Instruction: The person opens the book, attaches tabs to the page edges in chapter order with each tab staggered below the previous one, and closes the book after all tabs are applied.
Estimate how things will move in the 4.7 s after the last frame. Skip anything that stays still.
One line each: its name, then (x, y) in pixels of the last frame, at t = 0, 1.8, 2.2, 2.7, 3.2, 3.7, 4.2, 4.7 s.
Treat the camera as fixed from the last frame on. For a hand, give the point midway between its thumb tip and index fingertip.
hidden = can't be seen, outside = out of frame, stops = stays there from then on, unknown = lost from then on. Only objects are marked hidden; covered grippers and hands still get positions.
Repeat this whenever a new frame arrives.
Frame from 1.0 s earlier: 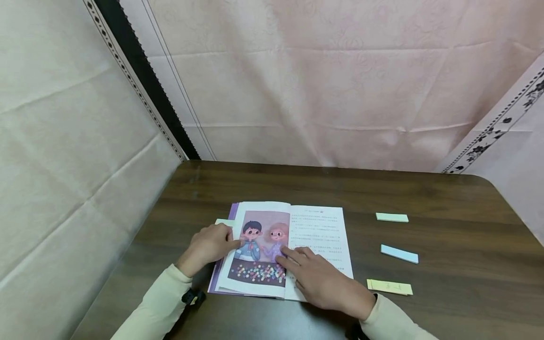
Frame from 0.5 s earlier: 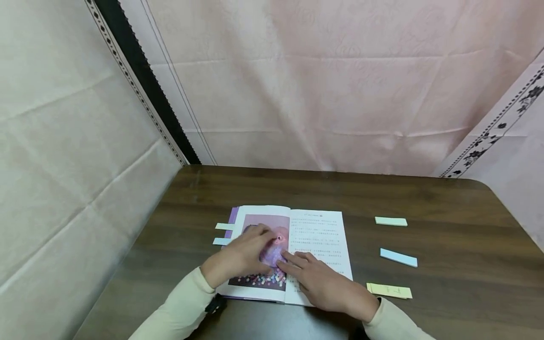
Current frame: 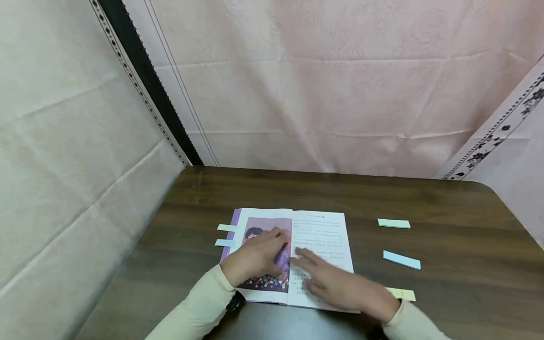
left hand: (286, 258) (285, 259) (289, 259) (294, 235) (258, 237) (236, 247) stops

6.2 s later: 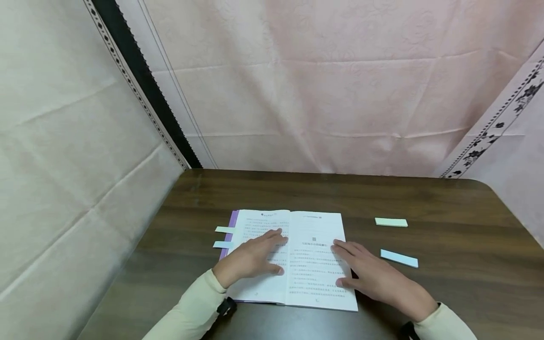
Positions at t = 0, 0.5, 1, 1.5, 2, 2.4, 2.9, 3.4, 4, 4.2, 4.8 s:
yellow sticky tab pad: (386, 288) (386, 288) (386, 288) (381, 288) (354, 272) (322, 267) (323, 260) (321, 260) (322, 262) (325, 265) (329, 267)
single yellow sticky tab: hidden hidden hidden hidden hidden hidden hidden hidden (337, 253) (354, 250) (362, 262)
left hand: (283, 257) (289, 252) (289, 251) (290, 252) (290, 251) (290, 252) (304, 262) stops
right hand: (332, 264) (338, 259) (351, 274) (378, 294) (350, 276) (318, 272) (316, 271) (316, 272) (332, 253) (346, 249) (353, 257)

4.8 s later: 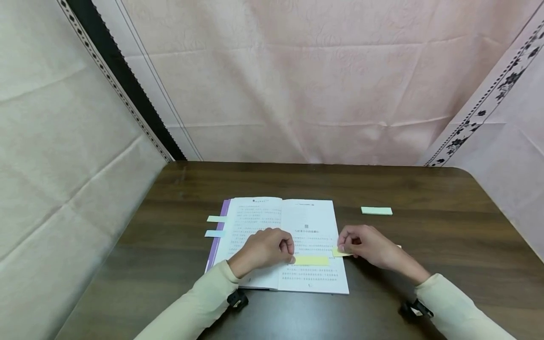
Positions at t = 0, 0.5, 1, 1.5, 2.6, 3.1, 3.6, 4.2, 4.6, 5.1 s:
yellow sticky tab pad: (311, 261) (311, 260) (310, 260) (310, 260) (305, 262) (346, 268) (386, 270) stops
left hand: (290, 259) (290, 259) (289, 258) (289, 258) (288, 264) (281, 276) (283, 287) (282, 283) (276, 284) (272, 281)
right hand: (339, 248) (337, 249) (336, 249) (335, 249) (308, 264) (341, 273) (379, 273) (335, 222) (322, 208) (324, 209)

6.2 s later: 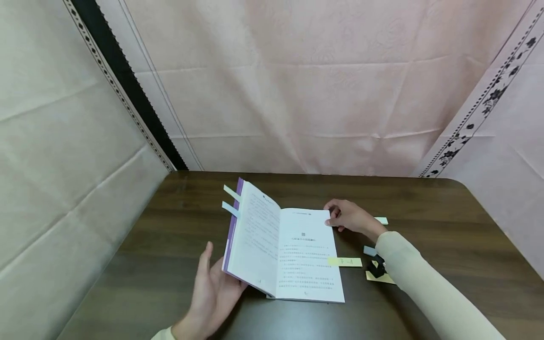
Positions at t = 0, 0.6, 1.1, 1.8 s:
purple-covered book: (280, 248) (300, 251) (306, 252) (305, 253)
left hand: (229, 239) (283, 226) (303, 253) (302, 259)
right hand: (323, 217) (330, 206) (335, 199) (332, 200)

